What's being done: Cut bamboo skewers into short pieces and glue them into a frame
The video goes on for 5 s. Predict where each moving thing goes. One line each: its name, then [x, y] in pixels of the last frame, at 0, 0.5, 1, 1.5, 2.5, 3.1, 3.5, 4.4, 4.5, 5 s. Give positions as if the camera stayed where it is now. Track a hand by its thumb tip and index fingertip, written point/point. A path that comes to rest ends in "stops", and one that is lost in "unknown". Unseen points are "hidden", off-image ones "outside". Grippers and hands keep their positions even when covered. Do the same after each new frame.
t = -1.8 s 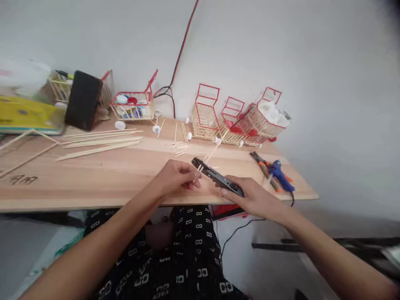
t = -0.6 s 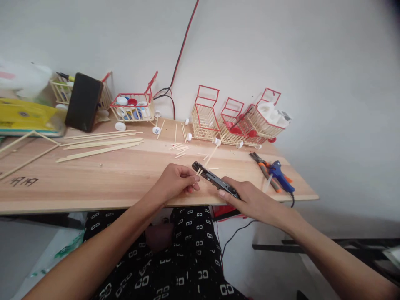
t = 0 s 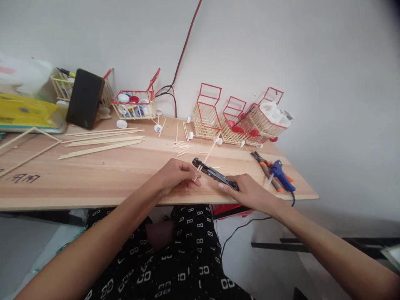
black cutting pliers: [216, 174] [213, 175] [215, 164] [231, 139] [230, 139] [229, 142] [225, 143] [228, 143] [228, 144] [224, 144]
bamboo skewer: [209, 152] [209, 152] [182, 152] [182, 152] [191, 132] [215, 161] [215, 161] [209, 144] stops
short bamboo piece: [198, 168] [197, 168] [195, 165] [175, 139] [183, 143] [216, 161] [216, 162] hidden hidden hidden
left hand: [203, 175]/[200, 180] [201, 174]/[198, 178] [198, 171]/[195, 175] [176, 142]/[173, 145] [187, 149]/[179, 149] [224, 163]/[219, 165] [225, 164]/[217, 168] [206, 160]/[206, 162] stops
right hand: [218, 186]/[228, 194] [215, 186]/[223, 193] [216, 176]/[227, 188] [228, 145]/[217, 156] [224, 149]/[217, 159] [219, 152]/[218, 158] [217, 154]/[215, 158] [225, 151]/[221, 144] [226, 150]/[221, 144] [222, 151]/[217, 152]

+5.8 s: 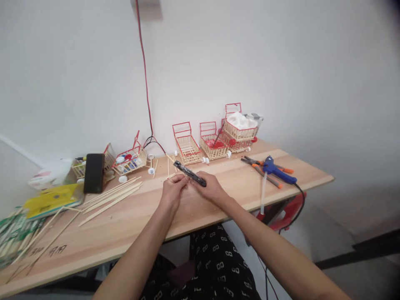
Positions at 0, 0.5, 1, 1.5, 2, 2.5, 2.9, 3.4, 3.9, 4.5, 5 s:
black cutting pliers: [190, 173] [190, 170] [204, 185] [200, 195] [201, 195] [200, 195] [200, 195] [199, 193] [197, 193] [197, 195] [214, 159]
bamboo skewer: [174, 163] [178, 170] [168, 171] [179, 176] [182, 180] [183, 179] [185, 179] [186, 181] [188, 181] [180, 179] [180, 179]
short bamboo piece: hidden hidden [170, 184] [179, 193] [182, 193] [184, 192] [185, 192] [186, 192] [186, 194] [184, 196] hidden
left hand: [190, 179]/[188, 181] [187, 179]/[188, 183] [175, 186]/[177, 192] [183, 196]/[185, 201] [185, 198]/[187, 202] [186, 195]/[187, 202] [186, 195]/[188, 202] [190, 194]/[190, 198] [189, 196]/[188, 199] [187, 200]/[185, 204] [183, 177]/[183, 179]
right hand: [192, 183]/[194, 187] [185, 186]/[186, 188] [205, 194]/[208, 205] [204, 204]/[212, 213] [204, 206]/[211, 211] [202, 206]/[212, 209] [202, 205]/[215, 209] [201, 201]/[217, 209] [198, 200]/[217, 210] [200, 201]/[218, 212] [217, 163]/[210, 173]

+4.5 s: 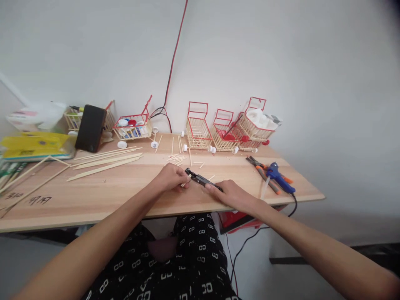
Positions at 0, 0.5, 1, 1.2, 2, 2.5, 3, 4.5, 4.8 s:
black cutting pliers: [203, 180] [230, 149] [225, 150] [223, 150] [220, 148] [218, 147] [219, 148] [208, 176] [207, 177]
bamboo skewer: [190, 157] [190, 157] [193, 149] [194, 147] [206, 167] [207, 169] [208, 167] [197, 166] [196, 167]
short bamboo piece: [189, 177] hidden hidden hidden [192, 171] [197, 175] [198, 168] [193, 170] [192, 171]
left hand: [191, 182]/[189, 185] [189, 158]/[187, 160] [185, 162]/[188, 156] [182, 165]/[183, 160] [199, 168]/[195, 170] [204, 172]/[200, 174] [203, 173]/[199, 176] [195, 175]/[194, 179] [194, 175]/[193, 178]
right hand: [207, 186]/[221, 200] [233, 153]/[220, 162] [226, 157]/[217, 167] [225, 158]/[217, 169] [206, 157]/[206, 163] [205, 158]/[205, 166] [206, 159]/[205, 167] [212, 182]/[216, 196] [208, 183]/[215, 196]

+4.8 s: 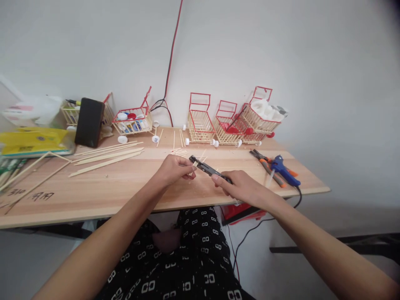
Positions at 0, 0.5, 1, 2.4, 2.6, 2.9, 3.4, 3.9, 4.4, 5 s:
black cutting pliers: [210, 170] [203, 168] [201, 168] [226, 141] [227, 141] [227, 141] [225, 138] [217, 143] [215, 144] [219, 142]
bamboo skewer: [200, 160] [190, 166] [189, 165] hidden hidden hidden hidden hidden hidden hidden
short bamboo piece: hidden hidden hidden hidden hidden hidden [192, 147] [206, 160] [205, 162] [209, 152]
left hand: [197, 168]/[196, 172] [191, 169]/[191, 172] [191, 170]/[190, 173] [176, 149]/[175, 154] [165, 134]/[168, 138] [165, 137]/[168, 138] [196, 147]/[193, 145] [209, 160]/[209, 157] [209, 161]/[208, 159] [213, 150]/[208, 149]
right hand: [212, 176]/[219, 190] [205, 173]/[219, 189] [203, 174]/[215, 190] [230, 147]/[217, 157] [231, 146]/[217, 156] [231, 146]/[218, 156] [219, 149]/[211, 152] [211, 157]/[204, 150] [211, 158]/[204, 151] [212, 155]/[212, 164]

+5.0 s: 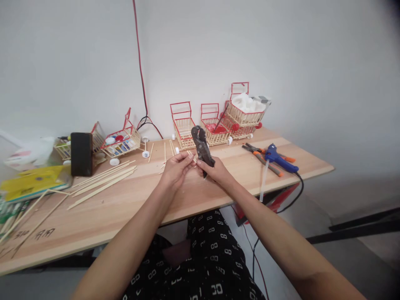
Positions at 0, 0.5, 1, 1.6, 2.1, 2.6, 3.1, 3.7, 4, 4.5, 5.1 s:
short bamboo piece: [194, 159] [195, 158] [195, 160] [195, 160] [193, 159] [194, 157] [193, 161] [195, 163] [196, 164] [199, 169] [199, 170]
left hand: [197, 157]/[193, 157] [198, 158]/[195, 158] [195, 158]/[196, 159] [196, 157]/[196, 160] [189, 156]/[191, 155] [190, 159]/[195, 152] [190, 160]/[193, 153] [195, 162]/[194, 166] [202, 168]/[200, 173] [200, 172]/[202, 176] [199, 177]/[201, 179]

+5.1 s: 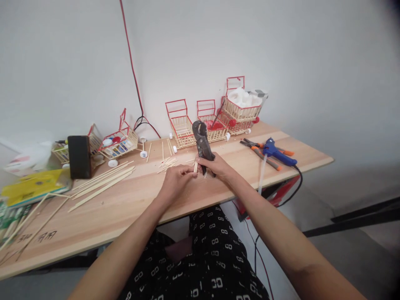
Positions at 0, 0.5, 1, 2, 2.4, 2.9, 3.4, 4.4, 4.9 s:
black cutting pliers: [202, 143] [201, 144] [205, 160] [202, 169] [200, 171] [199, 163] [208, 141] stops
short bamboo piece: [196, 167] [195, 165] [182, 165] [184, 170] [184, 173] [176, 175] [158, 163] hidden hidden
left hand: [197, 174]/[198, 176] [203, 167]/[200, 175] [188, 170]/[189, 179] [190, 176]/[191, 184] [189, 179]/[189, 186] [181, 179]/[178, 187] [158, 165]/[157, 170] [125, 171]/[124, 176] [83, 205]/[83, 209]
right hand: [195, 160]/[198, 165] [195, 161]/[199, 164] [208, 170]/[210, 175] [204, 176]/[220, 186] [202, 179]/[219, 187] [203, 168]/[217, 180] [211, 143]/[203, 156] stops

